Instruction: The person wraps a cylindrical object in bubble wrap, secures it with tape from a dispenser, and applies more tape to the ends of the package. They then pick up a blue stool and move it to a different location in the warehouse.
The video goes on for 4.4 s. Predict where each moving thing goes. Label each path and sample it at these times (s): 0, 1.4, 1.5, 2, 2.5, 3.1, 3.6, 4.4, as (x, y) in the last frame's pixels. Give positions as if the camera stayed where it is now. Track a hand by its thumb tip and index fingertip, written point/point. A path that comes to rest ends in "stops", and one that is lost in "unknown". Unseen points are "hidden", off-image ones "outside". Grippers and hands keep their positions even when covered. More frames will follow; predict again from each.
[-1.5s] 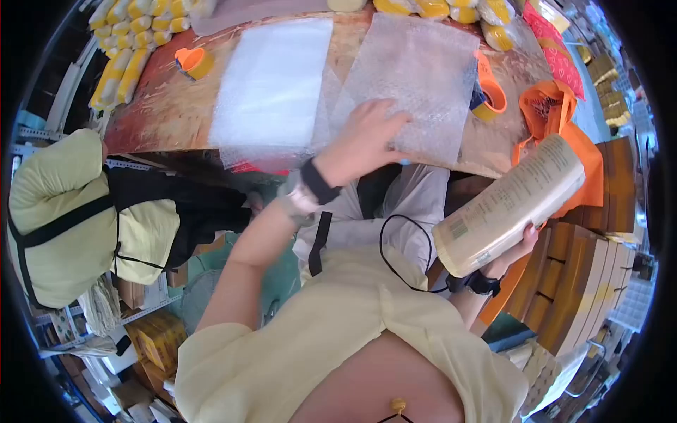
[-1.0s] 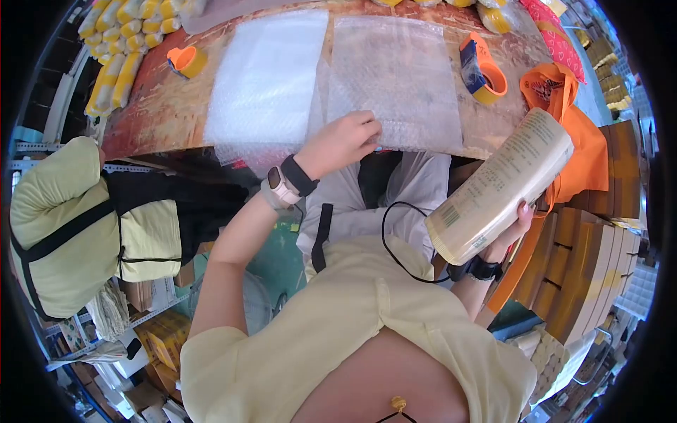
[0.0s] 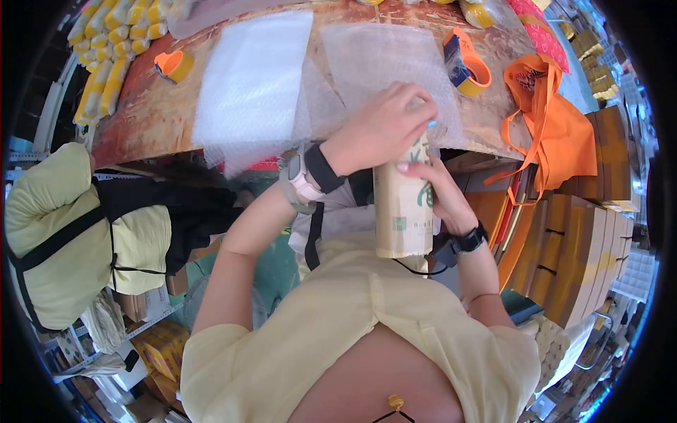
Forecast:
cream cylindrical noodle pack with green print: (404, 182) (382, 40) (382, 37) (384, 39) (395, 45) (390, 69) (384, 64) (386, 76)
clear bubble wrap bag: (387, 78) (392, 50) (392, 46) (394, 45) (392, 53) (404, 81) stops
left hand: (424, 123)/(431, 115) (400, 108)/(406, 95) (399, 111)/(397, 92) (372, 56)/(372, 75) (374, 59)/(379, 78) (392, 116)/(414, 88) (397, 110)/(419, 93) (302, 82)/(313, 71)
right hand: (407, 164)/(396, 152) (406, 99)/(418, 75) (410, 93)/(423, 74) (418, 96)/(434, 74) (408, 85)/(429, 50) (442, 119)/(442, 100) (444, 94)/(440, 94) (496, 98)/(483, 78)

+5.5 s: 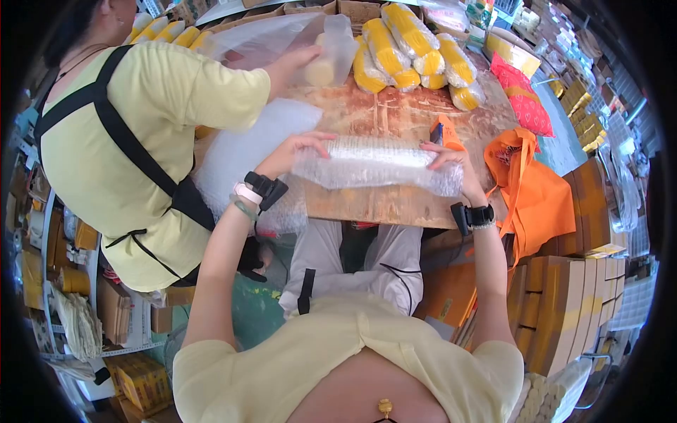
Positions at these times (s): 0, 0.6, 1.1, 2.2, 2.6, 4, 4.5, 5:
cream cylindrical noodle pack with green print: (374, 160) (375, 166) (376, 159) (392, 130) (361, 139) stops
clear bubble wrap bag: (377, 166) (377, 169) (376, 160) (390, 131) (361, 139) stops
orange and blue tape dispenser: (445, 133) (445, 133) (445, 133) (457, 127) (414, 134) (393, 141) (383, 132) (376, 134)
left hand: (320, 161)/(324, 158) (297, 174)/(304, 176) (346, 179)/(345, 156) (358, 158)/(355, 116) (356, 163)/(356, 122) (355, 162)/(369, 114) (355, 161)/(366, 113) (357, 158)/(349, 120)
right hand: (437, 169)/(432, 170) (456, 184)/(447, 183) (411, 181)/(399, 141) (471, 146)/(465, 129) (435, 144)/(408, 141) (419, 148)/(395, 149) (391, 151)/(421, 120) (384, 150)/(392, 122)

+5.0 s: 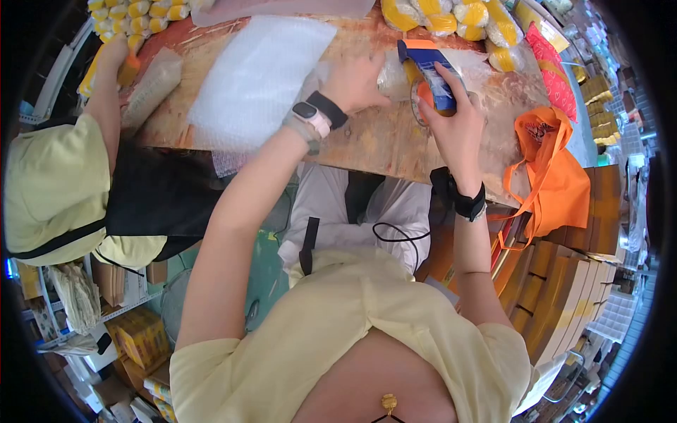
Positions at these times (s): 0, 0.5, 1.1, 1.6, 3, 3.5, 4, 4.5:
cream cylindrical noodle pack with green print: (391, 77) (396, 59) (396, 76) (400, 81) (384, 65) (386, 70) (411, 67) (404, 72)
clear bubble wrap bag: (391, 77) (398, 60) (396, 76) (400, 79) (385, 66) (387, 71) (407, 69) (404, 70)
orange and blue tape dispenser: (427, 80) (451, 143) (436, 63) (428, 71) (419, 64) (425, 66) (507, 93) (469, 79)
left hand: (383, 102)/(378, 56) (385, 75)/(379, 44) (390, 100)/(384, 55) (390, 99)/(381, 60) (388, 91)/(369, 55) (389, 91)/(372, 54) (391, 98)/(384, 54) (411, 95)/(397, 60)
right hand: (425, 100)/(440, 68) (462, 125)/(466, 115) (441, 50)/(452, 42) (424, 85)/(437, 60) (415, 72)/(426, 54) (423, 63)/(432, 49) (551, 107)/(536, 101) (506, 92)/(500, 92)

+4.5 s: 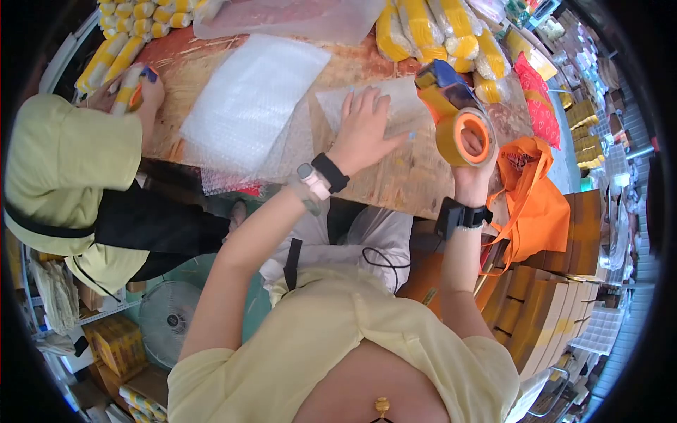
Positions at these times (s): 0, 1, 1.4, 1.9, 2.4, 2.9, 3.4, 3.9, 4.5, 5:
orange and blue tape dispenser: (455, 113) (431, 134) (422, 131) (414, 128) (418, 131) (443, 146) (392, 182) (410, 209) (414, 222) (415, 223)
left hand: (398, 128)/(387, 93) (393, 99)/(392, 94) (381, 95)/(386, 87) (375, 93)/(381, 85) (377, 91)/(385, 81) (389, 83)/(384, 67) (416, 173)/(399, 142) (434, 215)/(405, 166) (414, 202)/(410, 171) (410, 211)/(409, 176)
right hand: (489, 127)/(483, 127) (456, 145)/(451, 139) (452, 134)/(432, 129) (444, 133)/(431, 128) (453, 141)/(440, 136) (460, 161)/(446, 149) (446, 181)/(450, 158) (426, 195)/(432, 196) (428, 206)/(438, 214) (431, 208)/(442, 218)

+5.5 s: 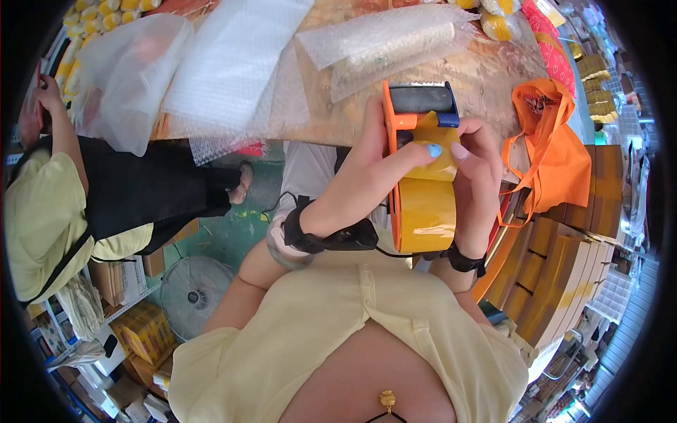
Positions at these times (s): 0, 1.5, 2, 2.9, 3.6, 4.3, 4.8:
orange and blue tape dispenser: (422, 166) (423, 167) (412, 172) (403, 162) (396, 163) (402, 152) (403, 163)
left hand: (432, 150)/(412, 100) (440, 188)/(397, 94) (434, 182)/(403, 107) (421, 161)/(413, 114) (418, 168)/(411, 107) (416, 162)/(402, 93) (419, 168)/(409, 113)
right hand: (453, 148)/(457, 132) (497, 157)/(453, 118) (470, 123)/(475, 117) (458, 93)/(459, 86) (457, 83)/(455, 72) (472, 86)/(474, 83) (432, 89)/(435, 77)

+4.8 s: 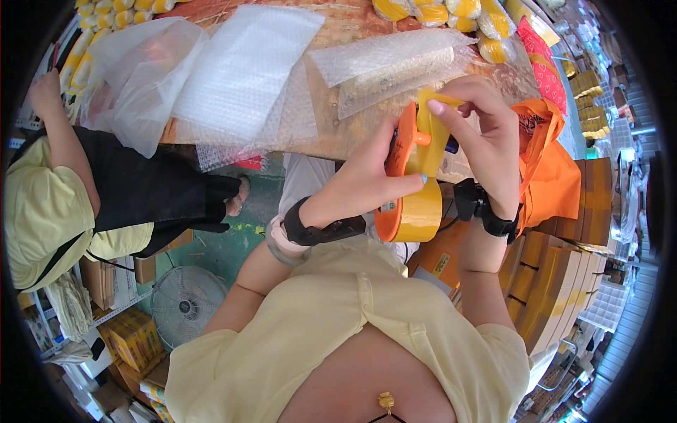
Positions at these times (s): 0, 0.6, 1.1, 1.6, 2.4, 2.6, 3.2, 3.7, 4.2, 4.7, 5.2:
cream cylindrical noodle pack with green print: (401, 72) (401, 72) (401, 72) (401, 72) (401, 72) (401, 72) (406, 62) (399, 61) (380, 64) (400, 67) (395, 68)
clear bubble wrap bag: (395, 66) (395, 66) (395, 66) (395, 66) (395, 66) (395, 66) (407, 60) (400, 61) (396, 47) (402, 55) (399, 57)
orange and blue tape dispenser: (411, 172) (373, 161) (370, 171) (368, 211) (438, 110) (464, 102) (490, 120) (508, 151) stops
left hand: (422, 179)/(413, 130) (403, 173)/(396, 115) (402, 189)/(402, 117) (379, 199)/(391, 170) (379, 80)/(350, 34) (389, 72)/(374, 33) (387, 50)/(377, 39) (363, 22)/(368, 14) (375, 8)/(381, 0) (365, 40)/(368, 15) (340, 39)/(347, 25)
right hand: (436, 109)/(440, 99) (435, 94)/(432, 84) (438, 97)/(427, 64) (427, 154)/(416, 140) (481, 152)/(457, 135) (493, 146)/(480, 131) (497, 144)/(481, 134) (441, 102)/(446, 52) (409, 86)/(407, 38) (442, 42)/(439, 23) (445, 51)/(437, 25)

